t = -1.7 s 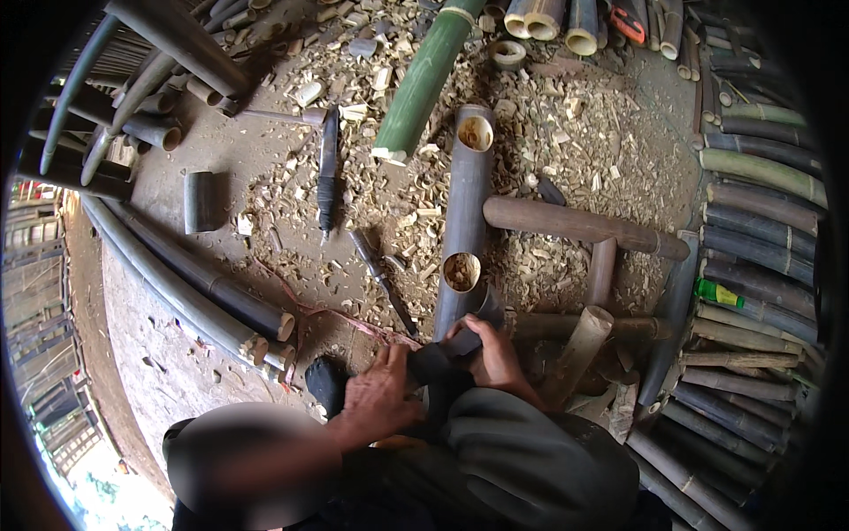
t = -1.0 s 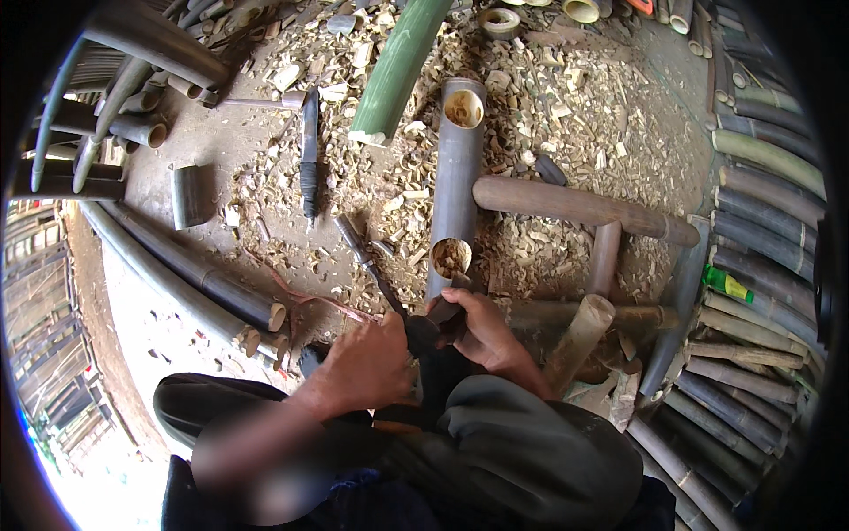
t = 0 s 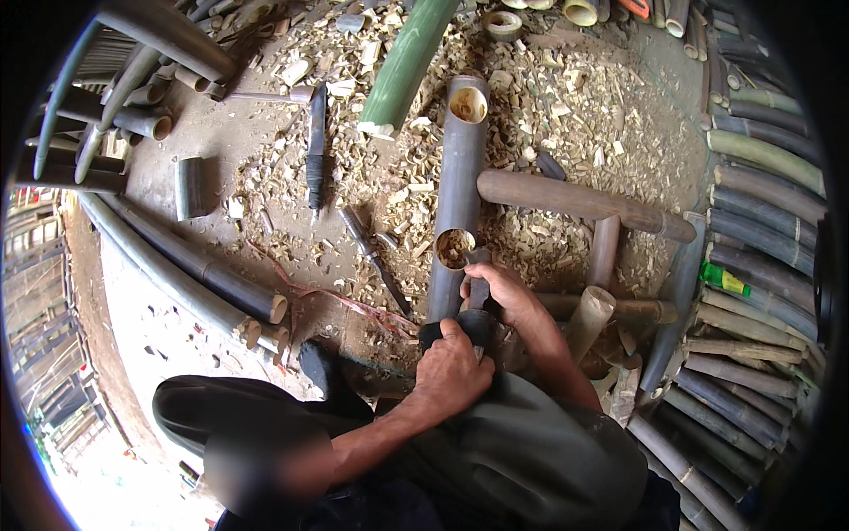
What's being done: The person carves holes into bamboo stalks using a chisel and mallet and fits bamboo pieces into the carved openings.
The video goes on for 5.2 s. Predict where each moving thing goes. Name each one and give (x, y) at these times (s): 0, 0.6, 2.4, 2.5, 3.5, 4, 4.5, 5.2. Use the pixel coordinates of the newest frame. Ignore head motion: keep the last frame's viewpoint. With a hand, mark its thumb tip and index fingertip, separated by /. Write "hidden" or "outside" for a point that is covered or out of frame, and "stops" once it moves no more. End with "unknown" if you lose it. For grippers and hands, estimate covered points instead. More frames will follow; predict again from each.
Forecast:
curved carving knife with black-wrapped wooden handle: (478, 323) (414, 273) (428, 328) (418, 320) (499, 270) (507, 209) (497, 241) (485, 282)
left hand: (485, 358)/(446, 337) (392, 298)/(376, 288) (424, 365)/(405, 338) (415, 356)/(397, 333) (521, 324)/(577, 295) (500, 238)/(506, 160) (521, 257)/(560, 190) (523, 319)/(551, 237)
right hand: (469, 269)/(461, 286) (426, 252)/(418, 252) (442, 286)/(440, 296) (435, 280)/(434, 289) (508, 313)/(516, 289) (517, 211)/(516, 202) (542, 234)/(551, 221) (517, 314)/(509, 287)

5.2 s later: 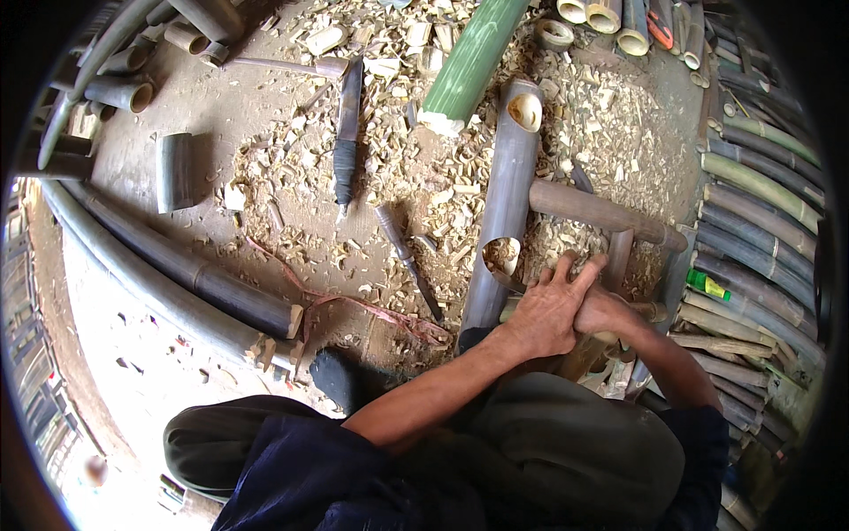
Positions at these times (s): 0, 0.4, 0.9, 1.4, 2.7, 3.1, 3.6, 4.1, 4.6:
curved carving knife with black-wrapped wooden handle: (524, 289) (523, 320) (503, 325) (586, 241) (471, 329) (451, 291) (452, 314) (517, 314) (553, 268)
left hand: (564, 326)/(600, 254) (528, 342)/(571, 306) (492, 344)/(530, 335) (554, 267)/(584, 195) (427, 348)/(426, 311) (413, 327)/(411, 313) (434, 340)/(417, 312) (471, 328)/(457, 319) (548, 284)/(608, 236)
right hand: (551, 319)/(540, 292) (523, 341)/(517, 310) (495, 349)/(496, 316) (556, 234)/(554, 221) (485, 298)/(468, 304) (472, 272)/(453, 284) (468, 271)/(457, 280) (500, 279)/(485, 290) (548, 261)/(552, 245)

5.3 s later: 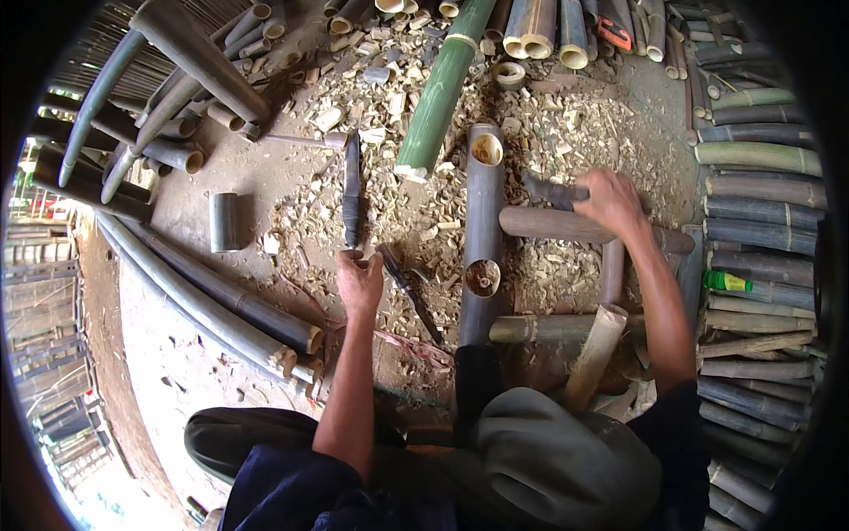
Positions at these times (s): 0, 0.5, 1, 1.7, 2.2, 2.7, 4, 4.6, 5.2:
metal gouge chisel: (405, 285) (387, 268) (417, 261) (434, 275) (435, 293) hidden (442, 299) hidden hidden
pale wooden club mallet: (594, 356) (594, 356) (595, 360) (539, 304) (432, 290) (486, 319) (487, 301) (429, 302) (492, 317)
left hand: (376, 254)/(358, 256) (379, 240)/(376, 240) (399, 222)/(397, 222) (429, 228)/(433, 243) (425, 249)/(423, 232) (445, 264)/(446, 236) (451, 267)/(463, 264) (459, 255)/(460, 233) (480, 259)/(472, 238)
right hand: (581, 201)/(583, 197) (616, 255)/(632, 237) (566, 391)/(601, 371) (567, 352)/(581, 246) (512, 321)/(427, 237) (527, 313)/(440, 284) (541, 332)/(503, 225) (534, 320)/(426, 248) (558, 338)/(499, 251)

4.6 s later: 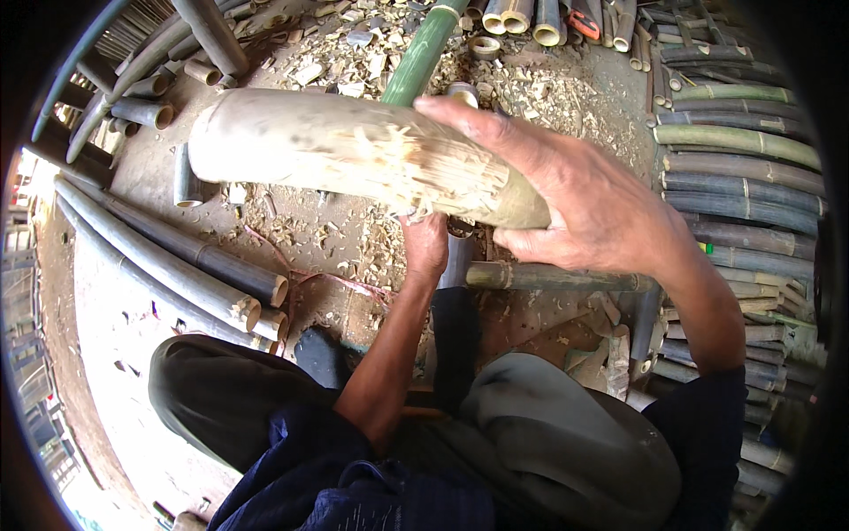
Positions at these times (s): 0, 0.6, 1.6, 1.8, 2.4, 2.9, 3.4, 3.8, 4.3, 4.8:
metal gouge chisel: hidden hidden hidden hidden (431, 194) (503, 218) (496, 216) (502, 230) (491, 172) (514, 193)
pale wooden club mallet: (444, 166) (493, 203) (480, 192) (476, 197) (497, 164) (536, 184) (577, 204) (589, 207) (578, 250) (613, 271)
left hand: (437, 193)/(436, 177) (460, 193)/(449, 179) (441, 190)/(444, 180) (467, 203)/(469, 192) (446, 162)/(448, 160) (532, 215)/(528, 198) (535, 204)/(520, 213) (536, 229)/(528, 224) (528, 162)/(524, 164) (551, 220)/(518, 208)
right hand: (530, 221)/(434, 131) (550, 250)/(491, 159) (541, 229)/(460, 152) (534, 245)/(474, 158) (550, 242)/(519, 125) (565, 264)/(576, 162) (566, 276)/(608, 191) (566, 284)/(606, 204) (555, 309)/(605, 255) (585, 312)/(629, 279)

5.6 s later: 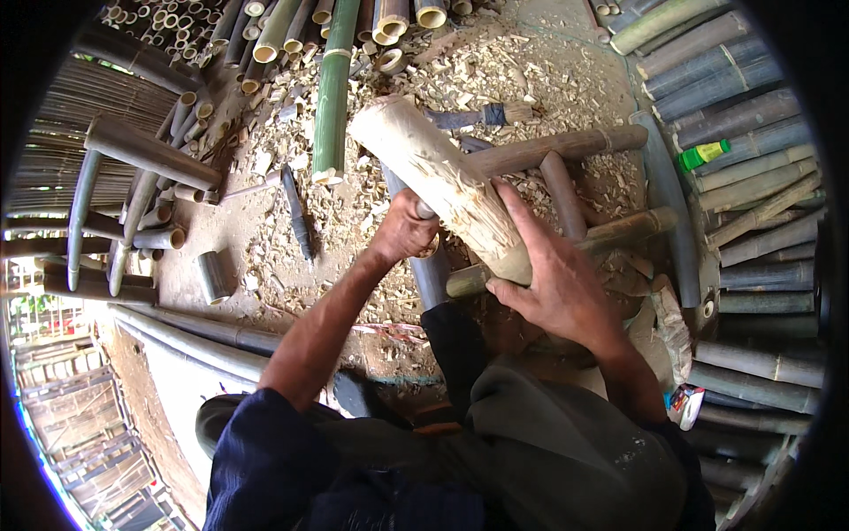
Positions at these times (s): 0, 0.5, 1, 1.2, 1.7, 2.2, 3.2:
metal gouge chisel: (422, 216) (467, 256) (458, 249) (447, 255) (468, 276) (465, 250) (430, 191)
pale wooden club mallet: (475, 216) (582, 242) (546, 257) (508, 254) (527, 258) (580, 254) (522, 190)
left hand: (445, 209)/(454, 202) (495, 259)/(493, 247) (488, 248)/(486, 235) (480, 257)/(477, 239) (503, 301)/(504, 277) (497, 253)/(494, 243) (472, 177)/(473, 172)
right hand: (503, 281)/(513, 180) (562, 309)/(611, 239) (520, 329)/(577, 257) (512, 334)/(544, 249) (525, 336)/(565, 253) (541, 330)/(595, 266) (509, 258)/(553, 174)

